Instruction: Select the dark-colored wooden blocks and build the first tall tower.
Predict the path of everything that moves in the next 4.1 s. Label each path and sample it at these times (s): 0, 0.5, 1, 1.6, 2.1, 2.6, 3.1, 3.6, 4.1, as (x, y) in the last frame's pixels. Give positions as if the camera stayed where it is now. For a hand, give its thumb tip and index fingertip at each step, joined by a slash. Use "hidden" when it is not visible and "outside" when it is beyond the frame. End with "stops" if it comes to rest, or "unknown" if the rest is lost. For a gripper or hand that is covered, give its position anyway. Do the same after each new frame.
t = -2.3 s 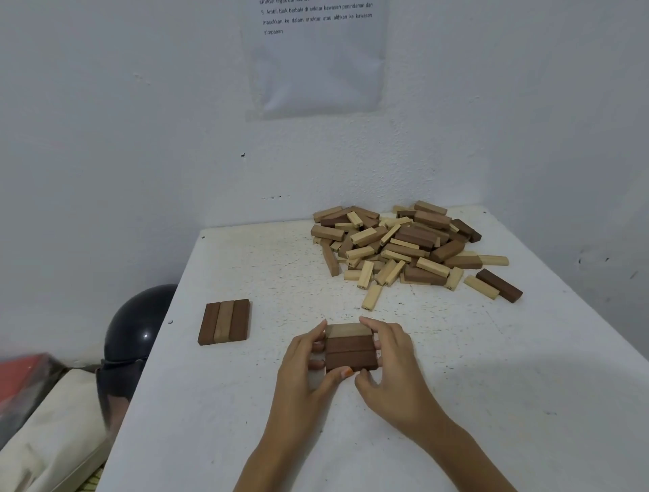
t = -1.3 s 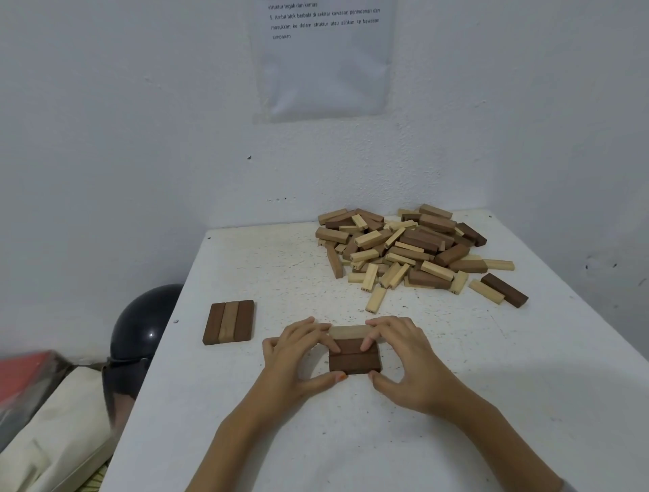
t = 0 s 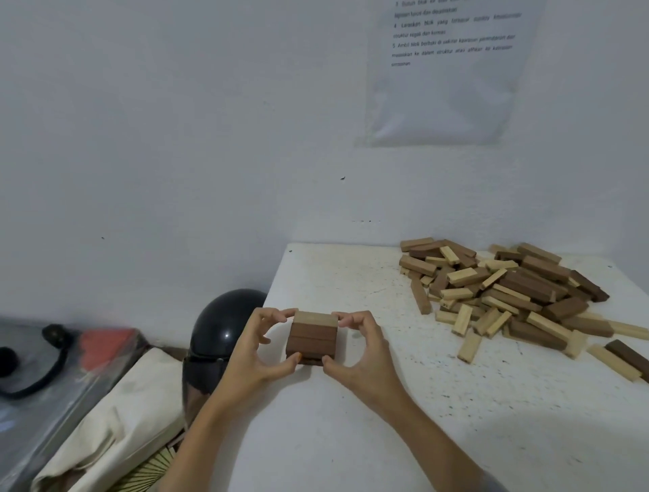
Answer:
left hand: (300, 356)/(286, 321) (296, 361)/(285, 325) (294, 352)/(278, 308) (280, 357)/(294, 325) (281, 357)/(284, 312) (278, 349)/(272, 305) (397, 354)/(409, 342) (504, 322)/(513, 315) (503, 323)/(523, 308)
right hand: (324, 359)/(339, 326) (322, 361)/(334, 325) (328, 359)/(348, 309) (328, 363)/(344, 338) (331, 346)/(347, 340) (341, 357)/(350, 309) (432, 348)/(414, 340) (558, 345)/(542, 329) (581, 327)/(555, 289)

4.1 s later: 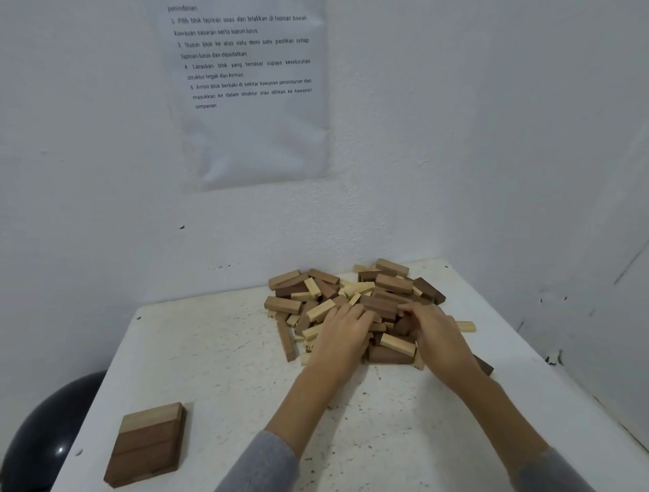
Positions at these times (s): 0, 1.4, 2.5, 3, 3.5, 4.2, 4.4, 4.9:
light brown wooden block: hidden (346, 284) (267, 449) (269, 471) (263, 477) (273, 475) (273, 476) (273, 485)
medium brown wooden block: hidden (395, 273) (284, 442) (286, 464) (284, 473) (290, 470) (291, 471) (291, 485)
reddish brown wooden block: hidden hidden (304, 422) (300, 437) (312, 441) (311, 455) (312, 462) (313, 476)
left hand: (363, 349)/(375, 332) (357, 273)/(355, 271) (257, 439)/(265, 407) (261, 455)/(267, 429) outside/(255, 420) outside/(268, 416) outside/(272, 419) outside/(277, 424)
right hand: (424, 337)/(400, 305) (379, 280)/(391, 276) (281, 418)/(279, 403) (281, 436)/(288, 417) (314, 431)/(308, 424) (305, 460)/(306, 398) outside/(293, 411) outside/(285, 426)

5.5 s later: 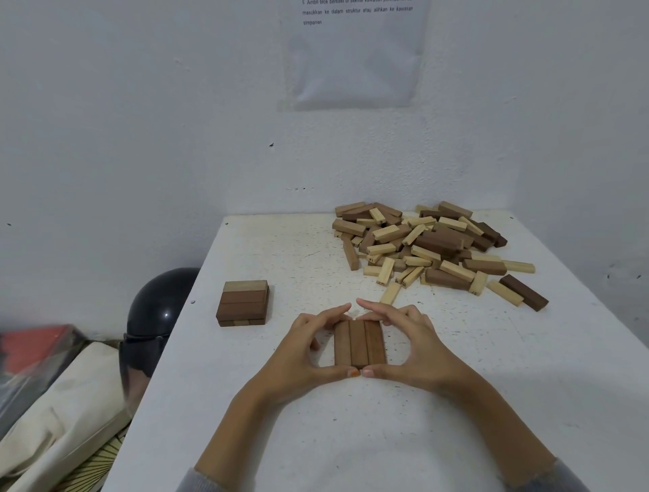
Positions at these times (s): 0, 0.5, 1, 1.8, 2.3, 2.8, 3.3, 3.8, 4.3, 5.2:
light brown wooden block: (343, 344) (342, 344) (341, 344) (281, 307) (220, 289) (222, 291) (223, 293) (223, 293) (223, 292) (217, 292)
medium brown wooden block: (359, 344) (358, 344) (358, 344) (299, 306) (236, 288) (237, 290) stops
reddish brown wooden block: (376, 343) (375, 343) (375, 343) (318, 305) (254, 288) (254, 290) stops
left hand: (355, 370)/(348, 304) (355, 371)/(348, 305) (354, 370)/(347, 304) (296, 334)/(287, 260) (231, 310)/(229, 251) (230, 313)/(228, 252) (231, 314)/(230, 257) (233, 315)/(234, 256) (236, 316)/(240, 257) (212, 280)/(237, 282)
right hand: (357, 373)/(357, 302) (359, 371)/(356, 304) (358, 375)/(357, 306) (303, 335)/(302, 268) (238, 311)/(242, 254) (237, 312)/(244, 260) (237, 315)/(241, 264) (237, 316)/(239, 262) (238, 315)/(238, 263) (246, 277)/(255, 274)

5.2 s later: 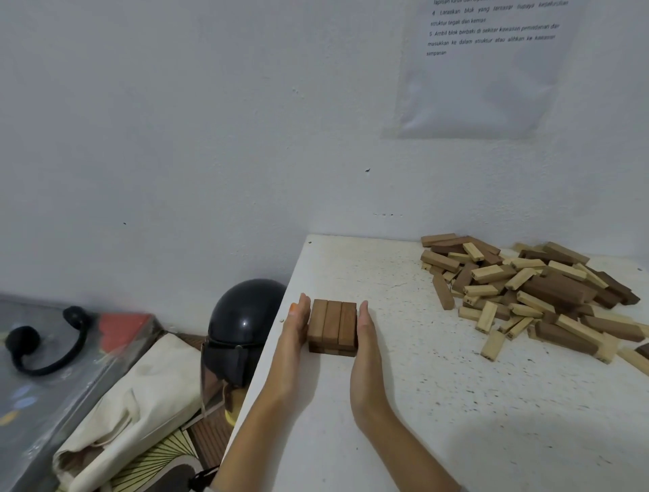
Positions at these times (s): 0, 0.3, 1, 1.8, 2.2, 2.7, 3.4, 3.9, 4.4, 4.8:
dark brown wooden block: hidden hidden hidden hidden hidden hidden (551, 283) (511, 241) (508, 234) (505, 239)
dark brown wooden block: hidden hidden hidden hidden hidden hidden (573, 295) (603, 250) (574, 253) (549, 254)
left hand: (315, 307)/(335, 310) (320, 311)/(340, 301) (319, 314)/(337, 302) (447, 325)/(465, 313) (526, 318)/(541, 315) (544, 297)/(565, 284) (527, 279)/(550, 267) (506, 242)/(513, 216) (518, 232)/(518, 216) (514, 238)/(516, 221)
right hand: (353, 311)/(346, 302) (353, 312)/(351, 296) (351, 306)/(358, 296) (496, 328)/(481, 312) (593, 323)/(580, 313) (570, 292)/(565, 277) (560, 301)/(558, 283) (608, 229)/(587, 228) (537, 255)/(532, 244) (537, 244)/(537, 238)

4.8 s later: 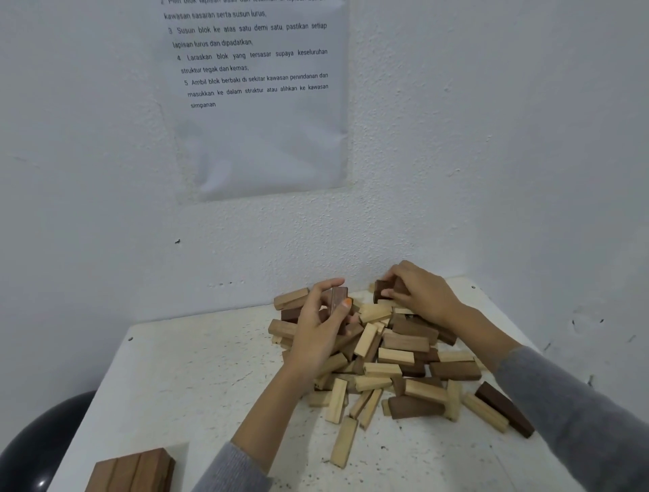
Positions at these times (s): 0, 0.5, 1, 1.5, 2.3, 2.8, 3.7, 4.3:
dark brown wooden block: (339, 303) (303, 338) (259, 458) outside outside outside outside outside
dark brown wooden block: (375, 324) (339, 341) (291, 460) outside outside outside outside outside
brown wooden block: (400, 287) (358, 320) (318, 428) (306, 490) outside outside (276, 491) (279, 482)
left hand: (347, 301)/(347, 281) (299, 319)/(306, 299) (255, 437)/(268, 407) outside/(268, 480) outside outside outside/(233, 468) outside/(231, 464)
right hand: (382, 290)/(383, 280) (325, 311)/(324, 306) (284, 409)/(284, 414) (272, 475)/(278, 481) (315, 486)/(308, 465) outside/(279, 466) outside/(319, 446) outside/(324, 449)

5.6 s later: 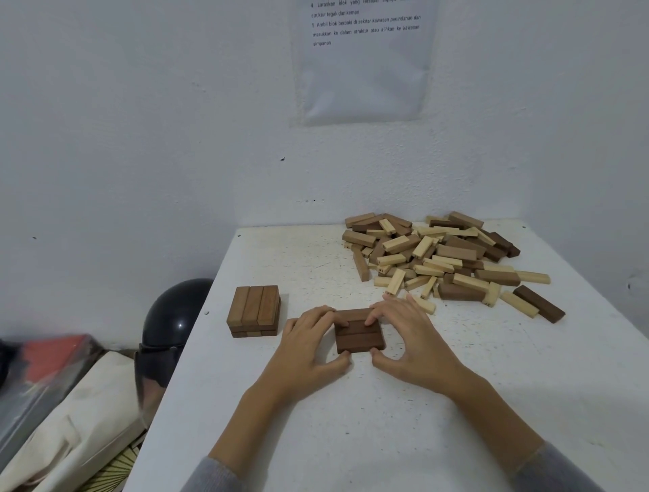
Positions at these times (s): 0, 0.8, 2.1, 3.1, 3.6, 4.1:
dark brown wooden block: (360, 343) (357, 344) (248, 311) stops
dark brown wooden block: (358, 329) (353, 327) (249, 296) stops
brown wooden block: (356, 315) (348, 313) (250, 284) stops
left hand: (349, 352)/(351, 324) (349, 358)/(332, 316) (234, 320)/(222, 283) (229, 283)/(266, 288) (231, 294)/(237, 279) (230, 297)/(234, 280)
right hand: (370, 348)/(367, 324) (369, 351)/(368, 304) (258, 319)/(272, 275) (261, 320)/(282, 273) (263, 315)/(280, 276) (265, 315)/(281, 278)

